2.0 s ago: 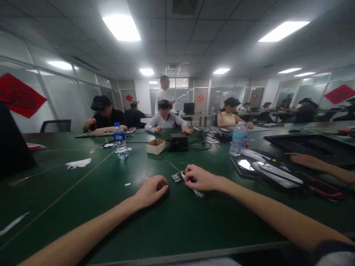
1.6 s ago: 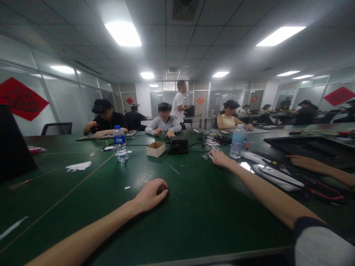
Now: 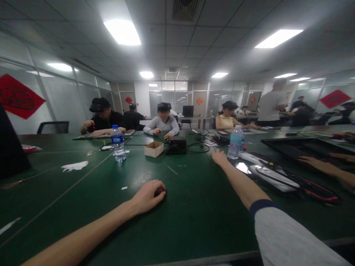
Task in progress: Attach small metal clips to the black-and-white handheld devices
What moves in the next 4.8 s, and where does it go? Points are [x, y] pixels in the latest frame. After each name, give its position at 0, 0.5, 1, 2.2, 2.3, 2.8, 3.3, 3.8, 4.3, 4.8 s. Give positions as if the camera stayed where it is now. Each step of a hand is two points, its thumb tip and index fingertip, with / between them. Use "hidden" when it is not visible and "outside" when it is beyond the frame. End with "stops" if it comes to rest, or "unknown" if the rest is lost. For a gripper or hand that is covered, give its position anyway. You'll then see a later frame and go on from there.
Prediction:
right hand: [213, 154]/[212, 151] [212, 154]/[212, 151] [213, 154]/[213, 152] [213, 156]/[210, 153] [212, 157]/[210, 153] [210, 159]/[206, 155] [211, 153]/[215, 148] [212, 155]/[218, 153] stops

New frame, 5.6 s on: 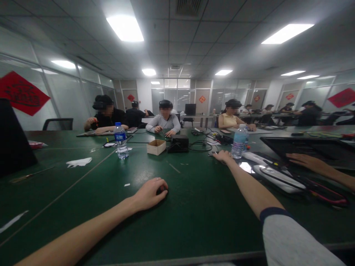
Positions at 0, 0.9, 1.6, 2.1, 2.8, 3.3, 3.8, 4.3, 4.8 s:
black-and-white handheld device: hidden [220, 158] [220, 158] [217, 154] [213, 148] [213, 148] [216, 154] [217, 153] [186, 182]
left hand: [166, 192]/[167, 191] [165, 193]/[166, 192] [165, 192]/[167, 192] [166, 192]/[167, 192] [166, 192]/[167, 191] [166, 192]/[167, 192] [166, 192]/[167, 191] [166, 192]/[167, 191] [165, 185]/[165, 181]

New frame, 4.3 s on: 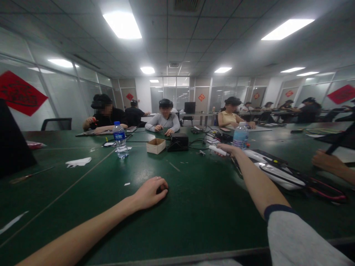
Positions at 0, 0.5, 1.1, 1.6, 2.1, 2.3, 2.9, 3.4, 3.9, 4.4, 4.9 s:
black-and-white handheld device: [217, 151] [186, 180] [173, 205] stops
left hand: [166, 191]/[168, 190] [166, 184]/[165, 180] [162, 187]/[168, 187] [165, 187]/[170, 186] [165, 187]/[170, 185] [164, 187]/[169, 185] [165, 187]/[170, 186] [162, 189]/[168, 187] stops
right hand: [214, 148]/[215, 153] [182, 185]/[185, 179] [200, 146]/[207, 142] [210, 152]/[215, 149] [204, 150]/[210, 148] [197, 150]/[201, 148] [188, 153]/[188, 152] [186, 168]/[183, 166] [198, 154]/[196, 154] [200, 163]/[198, 165] [190, 167]/[185, 163]

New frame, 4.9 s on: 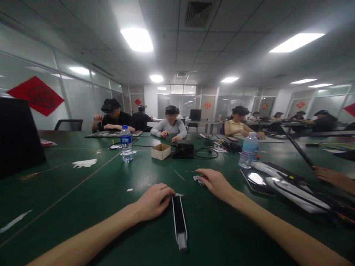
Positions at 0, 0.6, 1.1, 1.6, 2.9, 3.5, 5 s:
left hand: [168, 198]/[174, 197] [173, 197]/[178, 196] [171, 198]/[177, 197] [173, 197]/[178, 196] [168, 200]/[174, 196] [176, 200]/[178, 201] [168, 197]/[170, 196]
right hand: [200, 178]/[195, 172] [190, 192]/[185, 193] [186, 196]/[183, 195] [184, 197]/[181, 197] [208, 181]/[211, 182] [181, 201]/[180, 201] [186, 194]/[186, 197]

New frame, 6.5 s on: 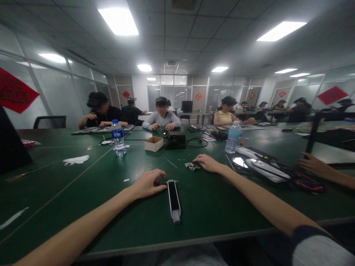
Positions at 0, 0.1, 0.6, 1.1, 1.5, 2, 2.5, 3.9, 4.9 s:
left hand: [165, 187]/[166, 177] [165, 188]/[165, 177] [152, 197]/[151, 190] outside/[127, 262] outside outside [163, 195]/[165, 180] [160, 180]/[161, 176] [158, 183]/[159, 184]
right hand: [200, 162]/[193, 162] [200, 164]/[195, 164] [220, 185]/[222, 185] [252, 224]/[252, 225] [232, 212]/[231, 214] [201, 178]/[202, 177] [182, 179]/[181, 178] [174, 173]/[171, 174] [172, 181]/[169, 181]

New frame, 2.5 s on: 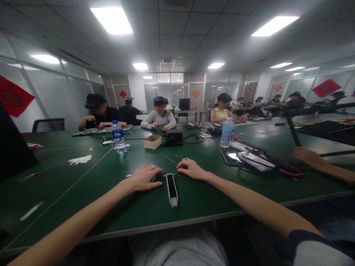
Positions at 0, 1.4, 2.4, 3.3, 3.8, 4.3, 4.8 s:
left hand: [162, 183]/[163, 172] [159, 172]/[160, 169] [157, 174]/[158, 176] [158, 176]/[160, 176] stops
right hand: [178, 170]/[177, 169] [171, 166]/[169, 166] [169, 172]/[167, 172] [171, 170]/[169, 166] [191, 159]/[187, 158] stops

